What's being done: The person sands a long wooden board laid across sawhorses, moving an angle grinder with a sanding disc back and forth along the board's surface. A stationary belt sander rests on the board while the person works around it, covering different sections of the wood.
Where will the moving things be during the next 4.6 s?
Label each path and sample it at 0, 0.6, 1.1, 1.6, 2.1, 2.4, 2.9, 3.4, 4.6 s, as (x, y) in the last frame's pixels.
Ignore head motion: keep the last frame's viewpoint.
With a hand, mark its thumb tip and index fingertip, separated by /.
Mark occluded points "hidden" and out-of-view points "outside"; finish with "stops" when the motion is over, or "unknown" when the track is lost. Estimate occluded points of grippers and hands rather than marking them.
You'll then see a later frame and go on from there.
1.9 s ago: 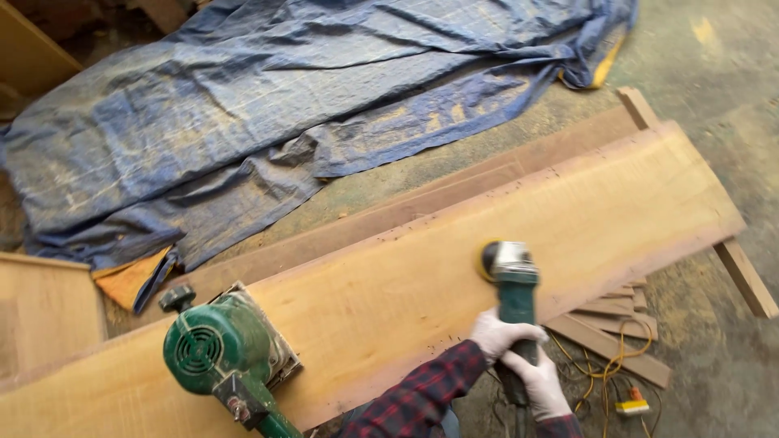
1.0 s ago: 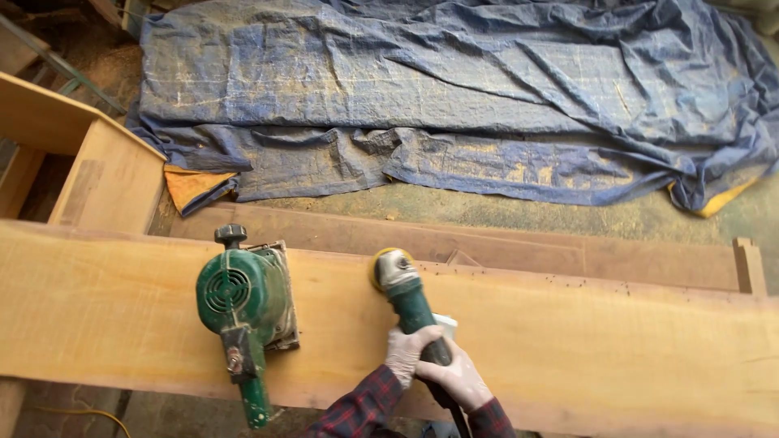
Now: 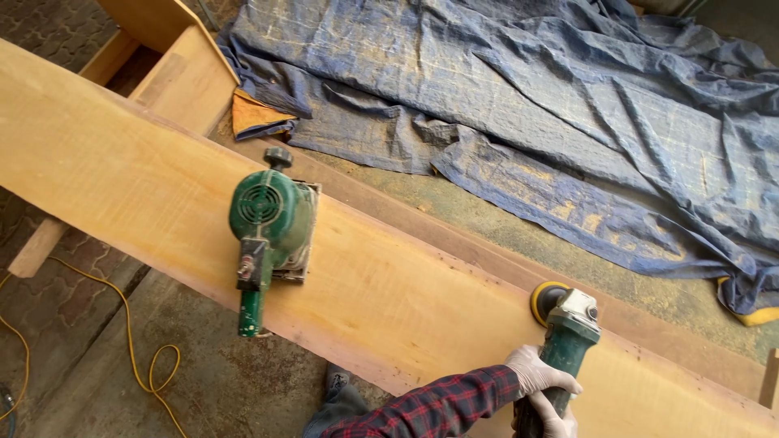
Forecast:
green angle grinder with yellow sanding disc: (562, 353) (401, 264) (367, 257) (444, 294) (567, 372) (582, 385) (466, 320) (334, 258) outside
left hand: (575, 390)/(559, 371) (415, 291)/(412, 279) (383, 275)/(385, 269) (460, 321)/(453, 312) (584, 408)/(571, 392) (597, 428)/(579, 407) (484, 348)/(477, 338) (351, 273)/(354, 270) outside
right hand: (527, 389)/(521, 390) (382, 308)/(394, 307) (355, 301)/(369, 296) (427, 340)/(435, 340) (543, 413)/(540, 411) (552, 421)/(548, 421) (451, 364)/(453, 364) (320, 303)/(335, 299) outside

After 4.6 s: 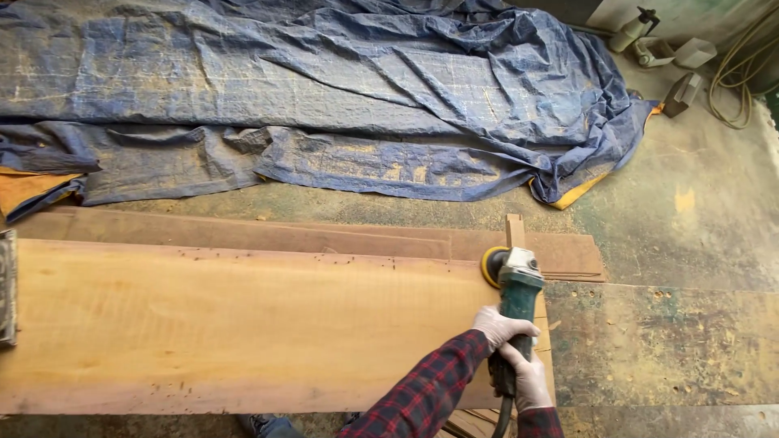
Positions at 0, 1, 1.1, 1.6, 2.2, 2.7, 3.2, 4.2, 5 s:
green angle grinder with yellow sanding disc: (516, 307) (495, 304) (485, 303) (486, 301) (394, 297) (517, 307) (564, 318) (383, 312) (322, 313)
left hand: (534, 327)/(522, 319) (513, 329)/(504, 320) (506, 328)/(495, 320) (505, 327)/(497, 319) (411, 315)/(407, 307) (538, 331)/(524, 323) (587, 348)/(566, 337) (405, 331)/(402, 325) (340, 326)/(341, 320)
right hand: (503, 342)/(501, 344) (483, 346)/(484, 346) (474, 345)/(476, 347) (474, 343)/(475, 345) (391, 346)/(399, 335) (506, 347)/(506, 349) (551, 355)/(547, 356) (381, 363)/(390, 359) (322, 367)/(335, 353)

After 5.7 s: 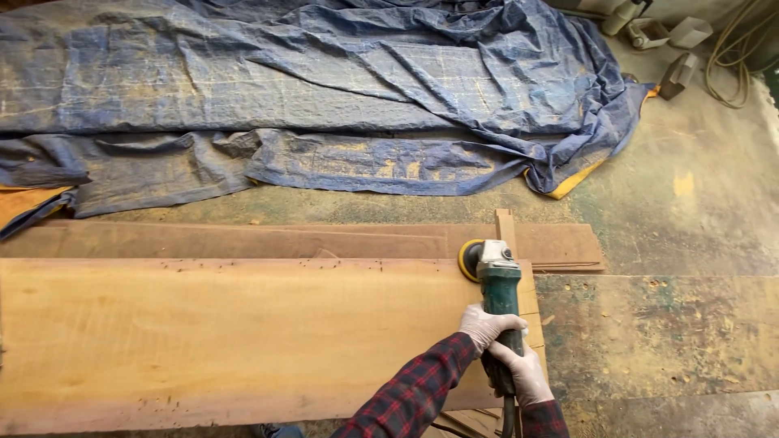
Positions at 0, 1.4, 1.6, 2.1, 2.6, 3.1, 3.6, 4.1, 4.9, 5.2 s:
green angle grinder with yellow sanding disc: (500, 299) (347, 291) (300, 287) (176, 283) (79, 297) (202, 289) (397, 286) (531, 308) (440, 309) (363, 305)
left hand: (521, 320)/(511, 314) (357, 314)/(356, 304) (312, 309)/(315, 302) (196, 298)/(206, 294) (105, 306)/(121, 302) (220, 305)/(228, 302) (412, 307)/(409, 301) (549, 336)/(532, 331) (456, 335)/(450, 332) (380, 329)/(381, 325)
right hand: (492, 341)/(493, 343) (337, 336)/(351, 336) (288, 334)/(305, 334) (156, 332)/(181, 332) (60, 351)/(99, 341) (185, 341)/(213, 334) (383, 328)/(392, 329) (515, 346)/(513, 347) (425, 351)/(431, 353) (349, 353)/(361, 352)

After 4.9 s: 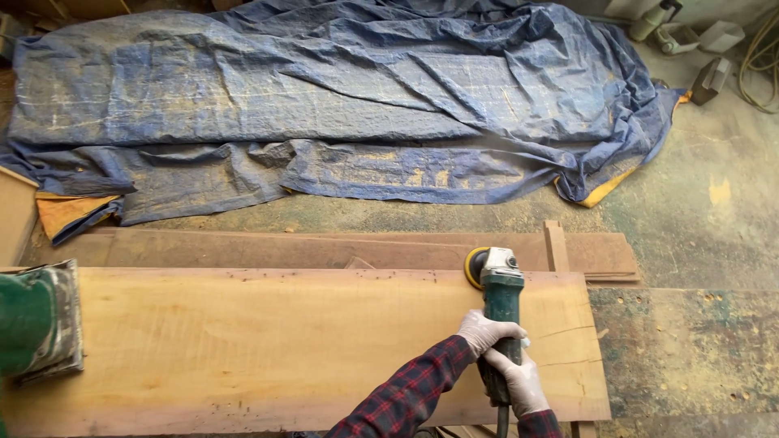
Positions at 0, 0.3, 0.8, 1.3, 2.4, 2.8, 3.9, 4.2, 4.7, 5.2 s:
green angle grinder with yellow sanding disc: (502, 307) (426, 301) (439, 307) (406, 301) (454, 305) (447, 296) (551, 312) (507, 300) (583, 316) (568, 304)
left hand: (522, 333)/(513, 330) (446, 325)/(444, 322) (459, 332)/(455, 329) (427, 320)/(423, 317) (474, 328)/(465, 324) (473, 319)/(463, 313) (574, 341)/(558, 332) (541, 326)/(526, 315) (609, 347)/(589, 336) (597, 328)/(580, 320)
right hand: (489, 348)/(491, 351) (415, 348)/(423, 348) (431, 351)/(438, 357) (404, 349)/(412, 355) (446, 350)/(451, 357) (444, 346)/(451, 345) (536, 353)/(537, 357) (504, 346)/(506, 349) (567, 358)/(567, 359) (559, 352)/(557, 352)

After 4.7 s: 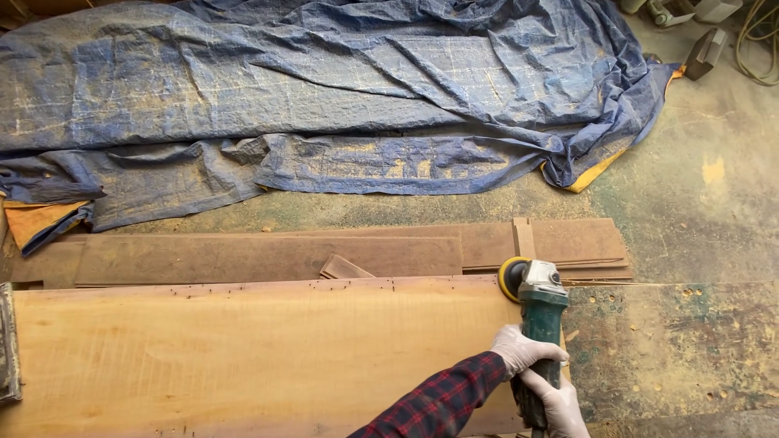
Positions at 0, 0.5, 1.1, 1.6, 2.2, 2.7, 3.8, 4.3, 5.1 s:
green angle grinder with yellow sanding disc: (540, 324) (524, 312) (537, 321) (592, 322) (568, 326) (504, 336) (354, 334) (283, 328) (113, 329)
left hand: (563, 358)/(546, 344) (549, 339)/(535, 329) (571, 347)/(554, 335) (619, 353)/(598, 346) (596, 359)/(577, 351) (522, 371)/(509, 357) (366, 363)/(366, 355) (297, 352)/(299, 344) (132, 344)/(146, 335)
right hand: (523, 368)/(527, 367) (514, 363)/(516, 361) (538, 373)/(538, 370) (576, 370)/(573, 365) (556, 376)/(555, 373) (488, 384)/(495, 385) (344, 385)/(362, 381) (280, 383)/(299, 380) (103, 385)/(142, 370)

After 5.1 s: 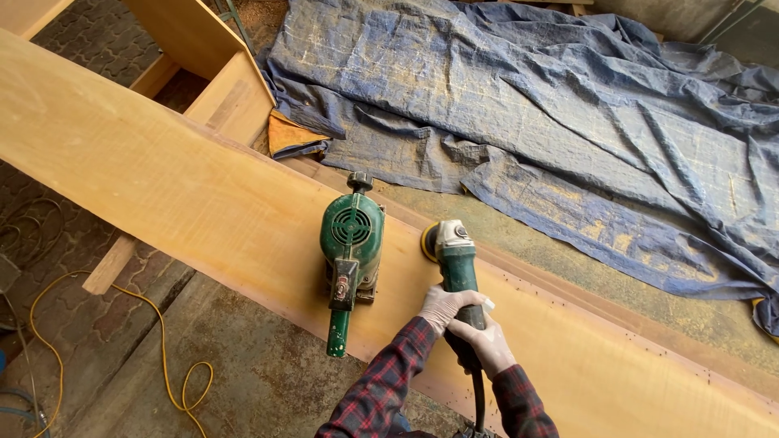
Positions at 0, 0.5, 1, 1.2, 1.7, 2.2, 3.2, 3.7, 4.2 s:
green angle grinder with yellow sanding disc: (459, 276) (419, 265) (551, 329) (574, 347) (484, 291) (411, 270) (504, 309) (416, 257) (530, 322)
left hand: (482, 300)/(474, 293) (440, 285)/(439, 281) (570, 361)/(556, 350) (588, 379)/(572, 367) (502, 316)/(492, 309) (433, 290)/(428, 287) (519, 339)/(506, 329) (435, 277)/(434, 274) (549, 351)/(538, 342)
right hand: (452, 321)/(459, 320) (414, 313)/(423, 310) (532, 373)/(530, 376) (546, 383)/(544, 388) (471, 335)/(474, 338) (404, 316)/(413, 317) (483, 350)/(486, 353) (407, 303)/(419, 298) (513, 367)/(512, 370)

